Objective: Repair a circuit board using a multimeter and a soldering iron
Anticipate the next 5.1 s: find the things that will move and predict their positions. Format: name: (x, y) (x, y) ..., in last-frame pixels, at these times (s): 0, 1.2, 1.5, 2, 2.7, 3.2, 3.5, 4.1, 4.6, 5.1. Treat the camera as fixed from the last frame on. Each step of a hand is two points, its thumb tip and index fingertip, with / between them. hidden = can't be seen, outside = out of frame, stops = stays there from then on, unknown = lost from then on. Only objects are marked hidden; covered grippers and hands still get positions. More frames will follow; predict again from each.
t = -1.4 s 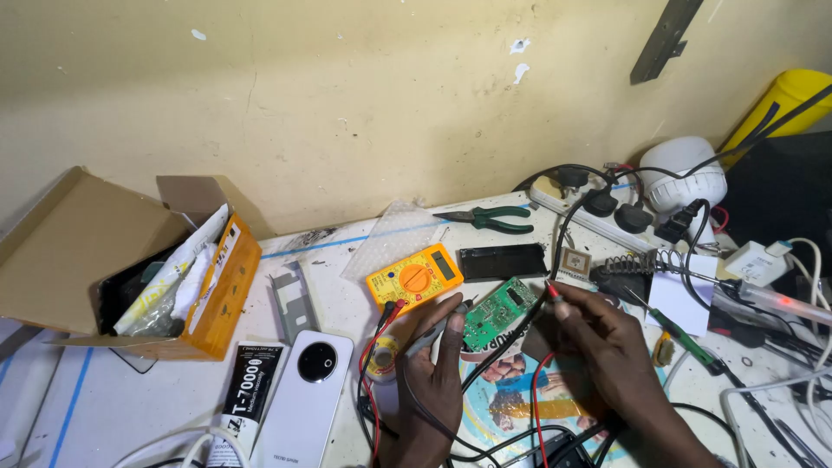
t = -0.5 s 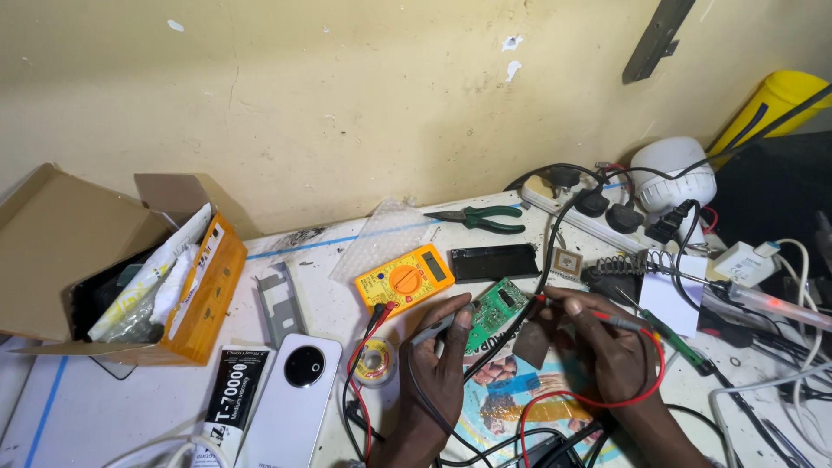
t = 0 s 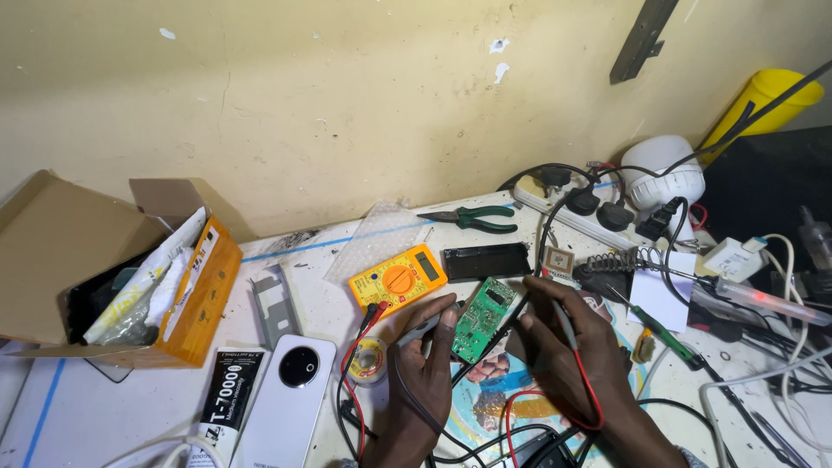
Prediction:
red multimeter probe: (564, 322) (515, 375) (509, 376) (598, 320) (568, 330) stops
black multimeter probe: (428, 325) (415, 345) (407, 346) (433, 338) (430, 330) (426, 329) (448, 336) (464, 334) (468, 334) (472, 337)
left hand: (448, 315)/(458, 302) (454, 330)/(458, 317) (446, 331)/(451, 318) (462, 329)/(468, 318) (456, 321)/(465, 315) (452, 320)/(462, 316) (471, 331)/(477, 322) (483, 331)/(488, 321) (484, 330)/(495, 326) (484, 334)/(497, 332)
right hand: (527, 320)/(526, 283) (486, 366)/(464, 366) (479, 370)/(457, 369) (563, 307)/(555, 284) (529, 328)/(522, 319) stops

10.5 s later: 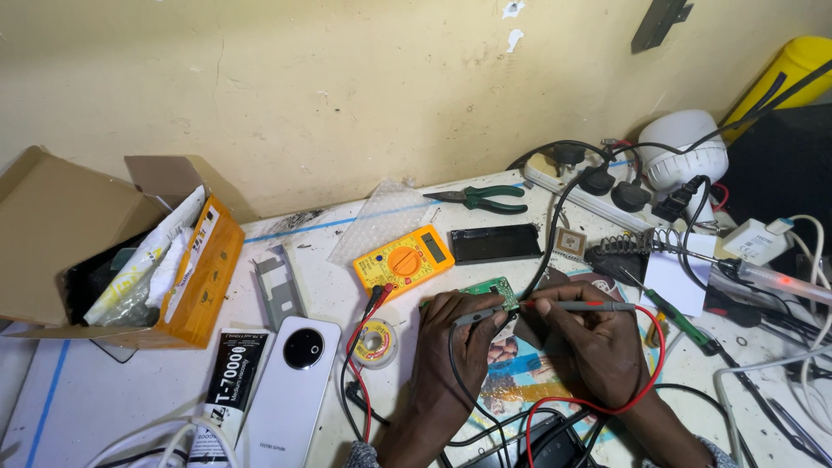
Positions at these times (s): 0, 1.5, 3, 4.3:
green circuit board: (484, 290) (484, 291) (478, 322) (482, 332)
black multimeter probe: (478, 316) (482, 317) (536, 369) (536, 369)
small black capacitor: hidden hidden (551, 322) (534, 317)
left hand: (498, 314)/(506, 305) (496, 315)/(506, 310) (476, 303)/(477, 258) (494, 322)/(496, 279)
right hand: (540, 303)/(535, 303) (540, 304)/(535, 303) (555, 324)/(537, 290) (548, 330)/(548, 311)

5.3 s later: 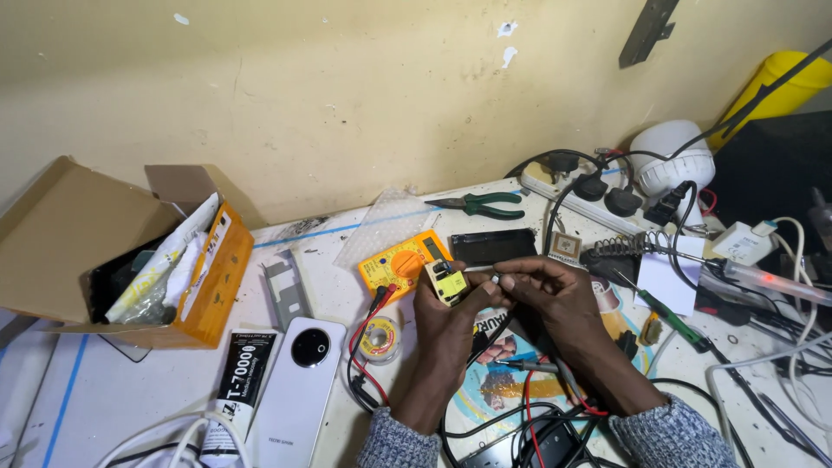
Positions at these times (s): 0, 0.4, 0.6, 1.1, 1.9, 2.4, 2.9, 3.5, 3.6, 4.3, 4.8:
green circuit board: (450, 289) (450, 291) (451, 290) (451, 289) (464, 294) (487, 316) stops
left hand: (492, 288)/(462, 267) (492, 292)/(465, 269) (494, 291)/(467, 268) (495, 292)/(469, 268) (489, 291)/(476, 260) (475, 282)/(500, 252) (479, 290)/(502, 254) (484, 293)/(504, 254) (485, 292)/(504, 254) (488, 291)/(505, 250) (486, 291)/(497, 244)
right hand: (504, 280)/(499, 269) (507, 285)/(501, 267) (505, 285)/(498, 264) (505, 282)/(498, 264) (520, 278)/(516, 257) (507, 283)/(506, 280) stops

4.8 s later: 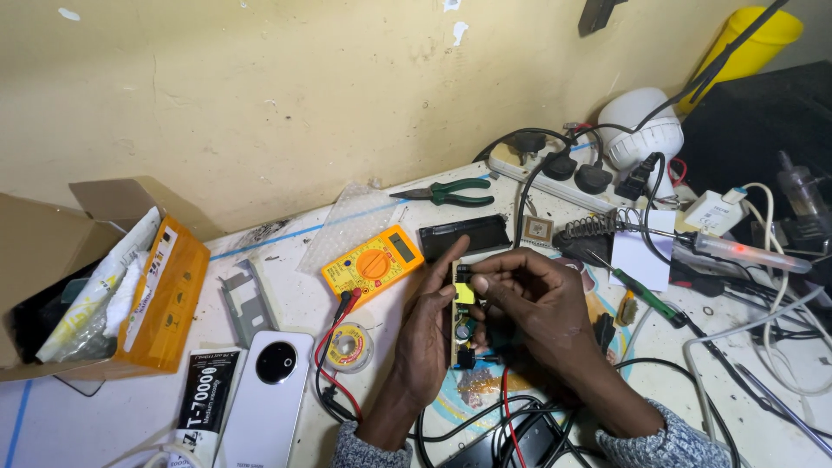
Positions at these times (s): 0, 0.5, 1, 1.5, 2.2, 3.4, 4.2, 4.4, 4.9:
green circuit board: (464, 316) (466, 293) (462, 301) (476, 315) (484, 317) (472, 301) (478, 253) (478, 246) (474, 242)
soldering iron with translucent handle: (716, 247) (716, 247) (716, 247) (716, 247) (751, 227) (609, 282) (612, 277) stops
left hand: (453, 290)/(464, 236) (445, 286)/(441, 257) (459, 307)/(457, 263) (451, 313)/(449, 269) (455, 315)/(461, 290) (433, 298)/(437, 285) (439, 266)/(447, 251) (439, 254)/(447, 244) (437, 244)/(441, 233)
right hand: (472, 284)/(471, 278) (461, 312)/(468, 279) (475, 306)/(467, 285) (678, 261)/(671, 271) (814, 290)/(796, 276) (605, 278)/(609, 272) (610, 271)/(605, 262) stops

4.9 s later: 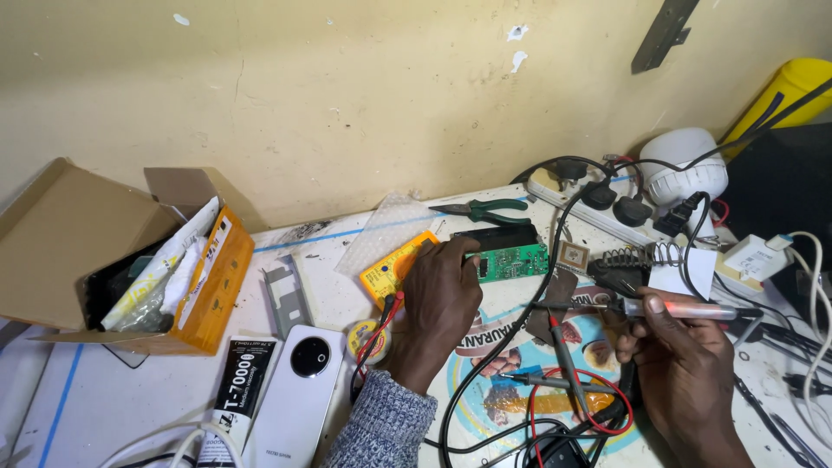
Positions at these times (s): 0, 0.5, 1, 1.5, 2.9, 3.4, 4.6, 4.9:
green circuit board: (510, 263) (504, 261) (504, 261) (508, 263) (523, 278) (535, 279) (540, 264) (539, 265)
soldering iron with translucent handle: (653, 308) (695, 328) (656, 345) (605, 272) (569, 256) (587, 256) (578, 252) (576, 253)
left hand: (472, 261)/(477, 250) (505, 298)/(523, 279) (534, 368)/(564, 321) (471, 263)/(479, 243) (480, 243)/(477, 243) (515, 287)/(513, 273) (537, 283)/(540, 281) (536, 285)/(536, 280)
right hand: (649, 301)/(636, 293) (674, 311)/(686, 322) (625, 334)/(628, 334) (578, 264)/(566, 250) (497, 303)/(552, 229) (511, 315)/(577, 228) (537, 318)/(575, 230) (536, 320)/(575, 232)

